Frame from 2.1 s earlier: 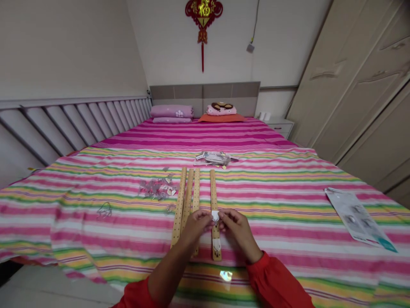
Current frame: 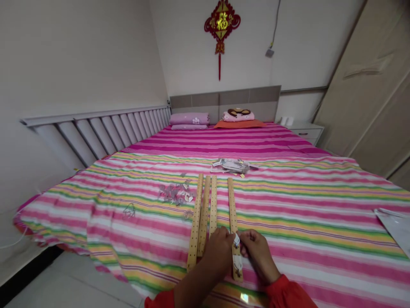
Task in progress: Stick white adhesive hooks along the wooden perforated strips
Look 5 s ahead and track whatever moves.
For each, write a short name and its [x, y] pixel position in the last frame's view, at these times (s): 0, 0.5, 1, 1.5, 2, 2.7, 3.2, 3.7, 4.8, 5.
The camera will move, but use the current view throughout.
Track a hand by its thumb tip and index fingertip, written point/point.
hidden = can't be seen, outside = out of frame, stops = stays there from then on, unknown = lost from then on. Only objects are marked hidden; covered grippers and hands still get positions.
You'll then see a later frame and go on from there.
white adhesive hook: hidden hidden [184, 195] [197, 207] [235, 244] [244, 248] [239, 222] [235, 220] stops
left hand: [230, 240]/[236, 239] [184, 197]/[183, 202] [183, 198]/[182, 204] [196, 209]/[196, 210] [230, 239]/[233, 242] [241, 246]/[244, 254] [240, 218]/[234, 218] [230, 219]/[229, 218] stops
right hand: [237, 229]/[243, 239] [240, 228]/[244, 241] [241, 227]/[244, 241] [242, 229]/[245, 239] [241, 239]/[235, 233] [248, 244]/[245, 245] [241, 216]/[241, 218] [235, 215]/[239, 218] stops

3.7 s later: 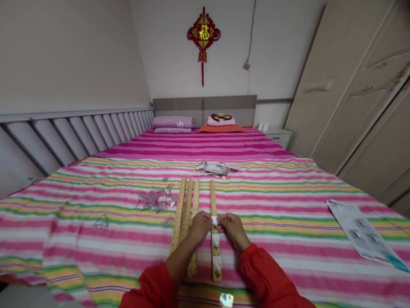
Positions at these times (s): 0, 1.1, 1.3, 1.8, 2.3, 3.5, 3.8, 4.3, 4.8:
white adhesive hook: hidden hidden hidden hidden hidden [221, 249] [226, 262] [220, 236] [214, 210]
left hand: [211, 221]/[210, 220] [211, 224]/[214, 220] [210, 223]/[213, 220] [174, 205]/[173, 205] [167, 203]/[167, 207] [212, 249]/[216, 248] [219, 257]/[222, 258] [217, 236]/[217, 218] [214, 208]/[212, 210]
right hand: [216, 217]/[219, 219] [215, 219]/[219, 221] [216, 218]/[219, 222] [218, 217]/[220, 224] [219, 217]/[220, 224] [219, 239]/[220, 246] [225, 254]/[224, 255] [221, 231]/[223, 234] [216, 208]/[218, 213]

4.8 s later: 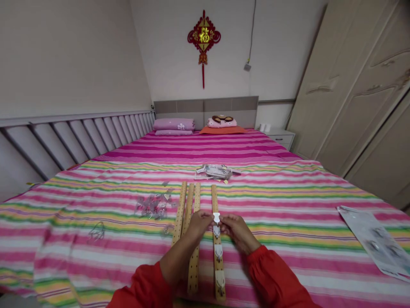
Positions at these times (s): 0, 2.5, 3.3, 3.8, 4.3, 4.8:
left hand: [217, 215]/[214, 218] [195, 204]/[198, 204] [163, 199]/[166, 201] [163, 200]/[164, 201] [161, 196]/[163, 198] [162, 192]/[161, 195]

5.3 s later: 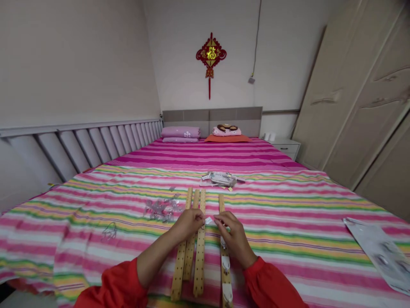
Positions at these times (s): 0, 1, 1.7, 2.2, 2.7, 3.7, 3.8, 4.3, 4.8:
white adhesive hook: [209, 221] [224, 212] [223, 213] stops
white adhesive hook: hidden hidden hidden hidden hidden hidden hidden [175, 211] [213, 238]
left hand: [204, 221]/[205, 224] [224, 209]/[222, 211] unknown
right hand: [218, 221]/[212, 219] [225, 208]/[228, 212] [225, 211]/[228, 214] [225, 212]/[228, 216] [227, 211]/[230, 218] [231, 224]/[231, 231] [231, 225]/[231, 232] [230, 224]/[231, 229] [214, 236]/[212, 239]

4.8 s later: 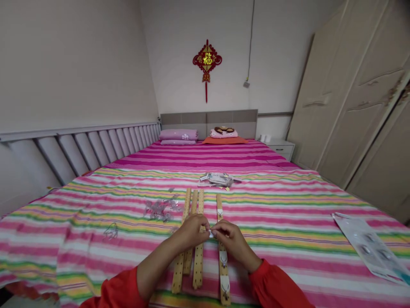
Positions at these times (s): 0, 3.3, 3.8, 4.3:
white adhesive hook: [210, 229] [221, 218] stops
perforated wooden strip: [222, 246] [226, 238] [228, 267] [228, 272]
right hand: [212, 230]/[210, 234] [231, 225]/[227, 228] [236, 245]/[232, 244] [239, 247]/[236, 245]

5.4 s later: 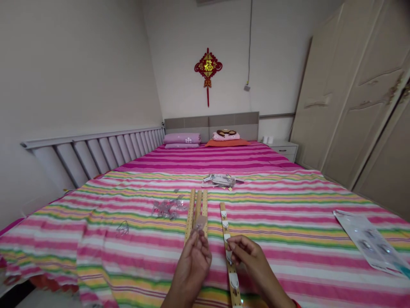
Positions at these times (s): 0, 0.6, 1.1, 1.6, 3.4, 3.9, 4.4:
clear adhesive hook: [201, 225] [222, 233] [225, 240] [229, 227] [223, 205] [224, 208] [223, 204]
left hand: [197, 233]/[195, 229] [216, 242]/[212, 239] [219, 255]/[226, 253] [221, 232]/[222, 226] unknown
right hand: [230, 241]/[228, 243] [235, 234]/[233, 238] [230, 241]/[232, 250] [234, 224]/[236, 233] [223, 202]/[228, 206] [223, 204]/[228, 208] [233, 195]/[235, 200]

